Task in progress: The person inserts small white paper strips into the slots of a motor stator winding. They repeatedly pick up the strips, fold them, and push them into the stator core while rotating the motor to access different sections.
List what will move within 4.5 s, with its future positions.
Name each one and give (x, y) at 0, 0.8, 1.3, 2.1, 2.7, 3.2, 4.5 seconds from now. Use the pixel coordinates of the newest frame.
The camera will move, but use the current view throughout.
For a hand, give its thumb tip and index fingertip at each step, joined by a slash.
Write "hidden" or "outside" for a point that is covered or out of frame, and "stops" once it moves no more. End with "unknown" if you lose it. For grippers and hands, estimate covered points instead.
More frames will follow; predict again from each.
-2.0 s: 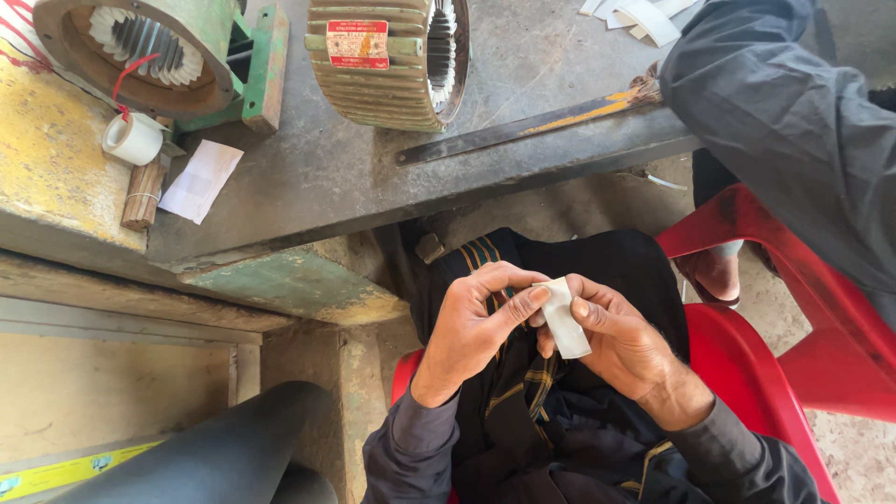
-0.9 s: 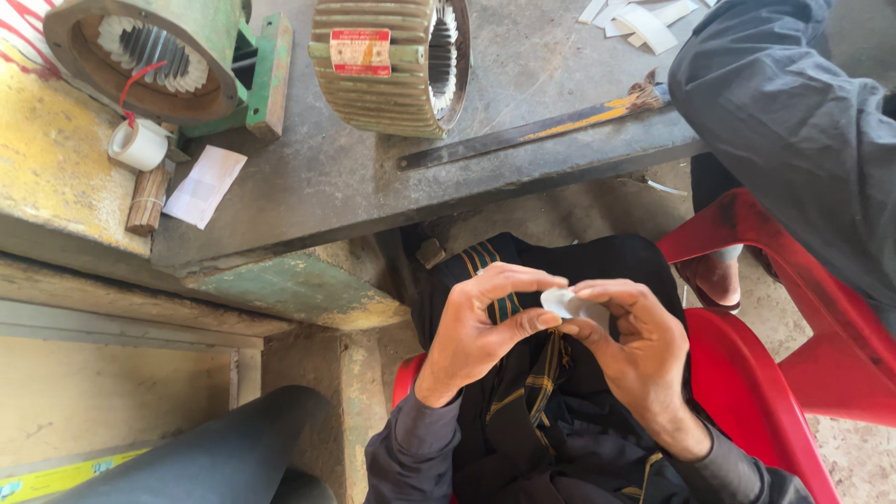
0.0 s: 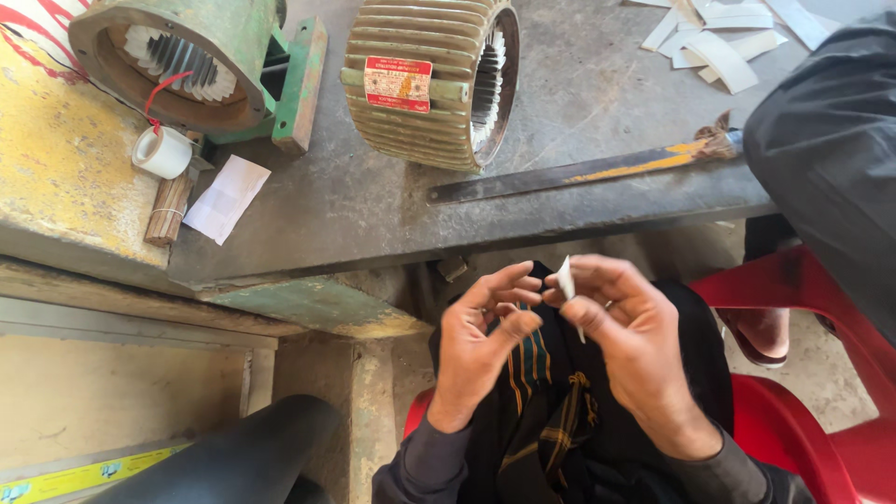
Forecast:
white paper strip: (568, 290) (558, 337) (570, 353) (563, 347) (589, 333) (618, 255) (542, 165)
left hand: (541, 322)/(531, 270) (570, 372)/(564, 319) (561, 388)/(576, 332) (545, 338)/(550, 326) (480, 5)/outside (477, 12)/outside (475, 9)/outside
right hand: (568, 301)/(570, 258) (589, 326)/(583, 285) (561, 377)/(569, 331) (569, 365)/(565, 318) (573, 349)/(579, 304) (591, 262)/(604, 221) (525, 170)/(530, 138)

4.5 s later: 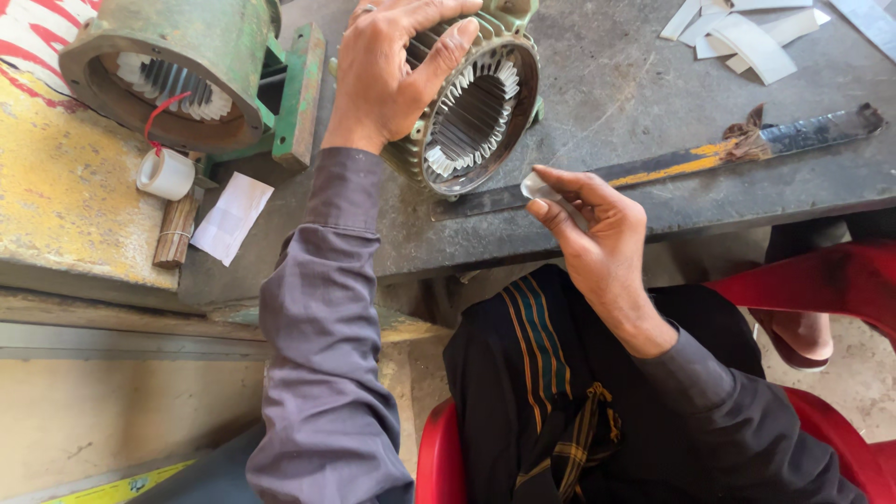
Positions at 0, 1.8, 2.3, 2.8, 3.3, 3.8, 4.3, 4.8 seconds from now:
ribbed motor stator with red label: (445, 92) (444, 93) (470, 43) outside outside (542, 3) (489, 44) (474, 55)
white paper strip: (552, 199) hidden hidden hidden hidden hidden outside (578, 169)
left hand: (467, 35)/(468, 11) (460, 191)/(338, 102) (474, 106)/(366, 14) (504, 23)/outside outside outside (498, 61)/outside (457, 10)/outside

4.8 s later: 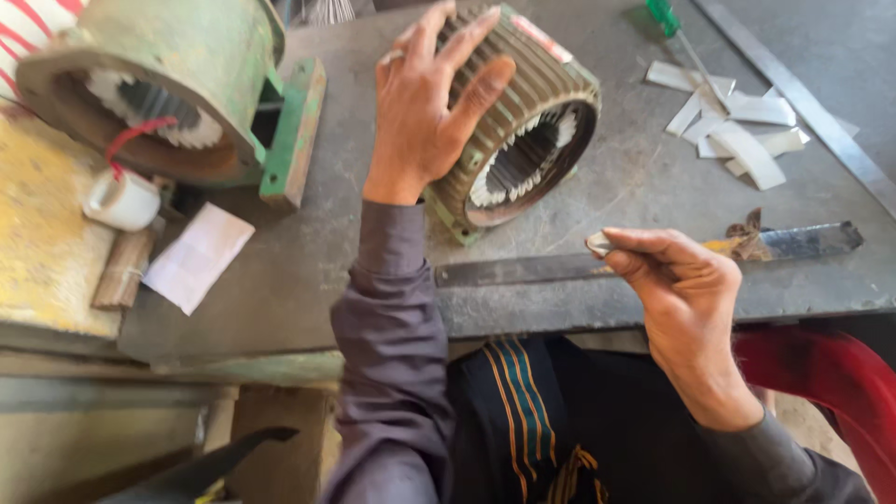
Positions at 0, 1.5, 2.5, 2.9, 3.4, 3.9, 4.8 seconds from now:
ribbed motor stator with red label: (501, 119) (490, 132) stops
white paper strip: (602, 245) (569, 185) (552, 173) (552, 188) (553, 178) (559, 184) (551, 172)
left hand: (504, 80)/(489, 17) (436, 187)/(418, 158) (441, 191)/(416, 156) (432, 188)/(413, 156) (435, 191)/(414, 156) (431, 189)/(415, 156) (426, 191)/(412, 156)
right hand: (611, 257)/(610, 233) (555, 173)/(557, 167) (548, 173)/(555, 143) (545, 194)/(556, 144) (541, 179)/(552, 158) (558, 199)/(575, 180) (564, 172)/(568, 167)

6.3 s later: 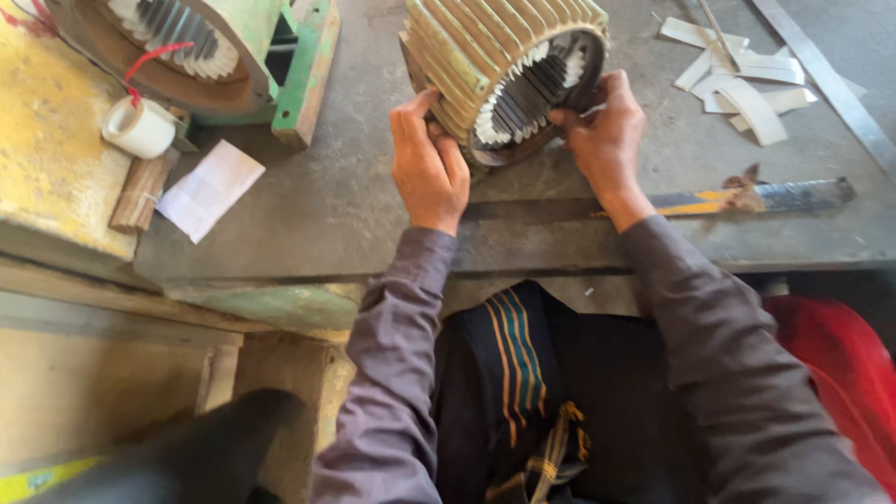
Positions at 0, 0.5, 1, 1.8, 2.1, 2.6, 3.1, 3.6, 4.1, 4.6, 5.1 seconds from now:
ribbed motor stator with red label: (504, 70) (504, 70) (507, 66) (509, 68) (518, 87) (608, 73) (617, 88) (574, 87) (572, 88) (570, 87) (563, 87)
left hand: (435, 129)/(431, 91) (439, 133)/(431, 92) (429, 130)/(427, 90) (414, 87)/(427, 74) (450, 152)/(435, 125) (435, 131)/(432, 109) (472, 139)/(472, 106) (485, 147)/(485, 104) stops
right hand: (554, 113)/(588, 96) (551, 112)/(588, 91) (556, 109)/(588, 88) (586, 91)/(595, 75) (599, 73)/(589, 67) (651, 39)/(624, 36) (704, 77)/(678, 70) (706, 86)/(686, 76) (713, 82)/(691, 73) (713, 68)/(685, 57) (679, 94)/(675, 78)

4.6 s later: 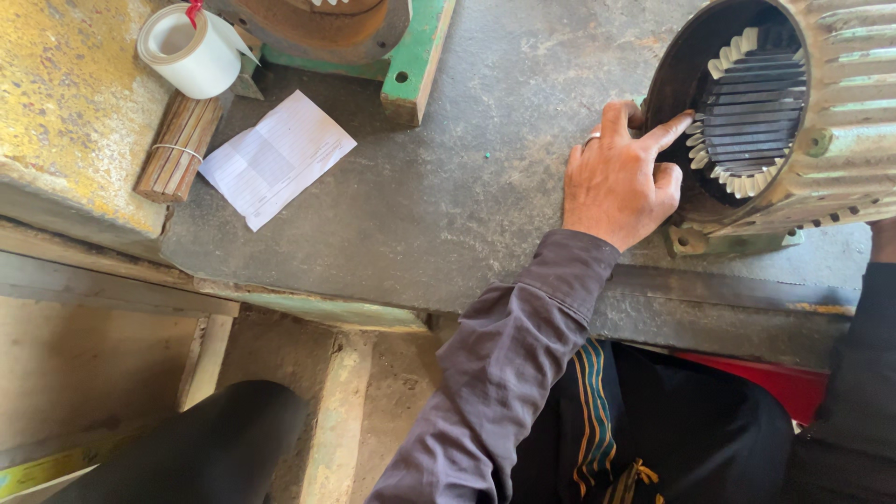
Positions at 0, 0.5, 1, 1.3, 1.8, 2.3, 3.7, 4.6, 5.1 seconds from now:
ribbed motor stator with red label: (784, 118) (781, 116) (777, 111) (777, 103) (771, 107) (769, 108) outside outside (816, 101)
left hand: (663, 171)/(686, 116) (665, 168)/(681, 114) (662, 169)/(685, 114) (662, 172)/(688, 107) (667, 177)/(681, 114) (676, 179)/(681, 112) outside outside (749, 163)/outside
right hand: outside/(871, 103) (866, 151)/(854, 126) (878, 127)/(844, 104) (886, 129)/(844, 106) (881, 132)/(838, 112) (855, 121)/(823, 111) (866, 482)/(812, 460) (739, 483)/(707, 462) outside/(722, 494)

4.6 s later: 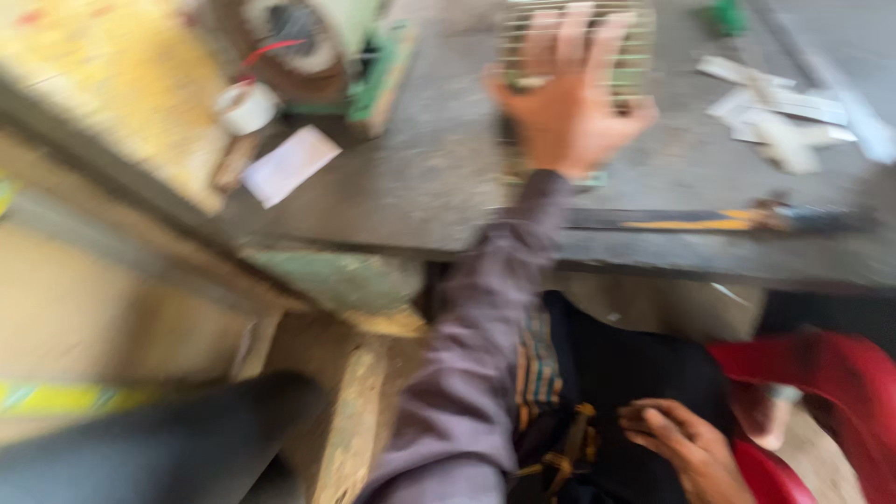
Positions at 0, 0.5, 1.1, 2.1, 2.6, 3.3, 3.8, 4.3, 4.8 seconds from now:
ribbed motor stator with red label: (577, 70) (513, 91) (519, 84) stops
white paper strip: (787, 143) (787, 143) (787, 143) (634, 154) (635, 165) (645, 162) (665, 158) (649, 216) (643, 227)
white paper strip: hidden hidden hidden (638, 153) (639, 165) (632, 164) (626, 183) stops
left hand: (641, 101)/(619, 19) (504, 132)/(514, 32) (492, 179)/(493, 158) (503, 189)/(504, 173) (638, 184)/(633, 177) (620, 187)/(619, 178) (621, 183)/(600, 156) (636, 209)/(627, 190) (632, 196)/(633, 180)
right hand: (655, 414)/(634, 405) (670, 438)/(648, 431) (727, 297)/(716, 287) (629, 186)/(653, 164) (633, 201)/(649, 179) (647, 193)/(650, 188) (661, 191)/(664, 186) (648, 199)/(652, 182) (636, 205)/(644, 197)

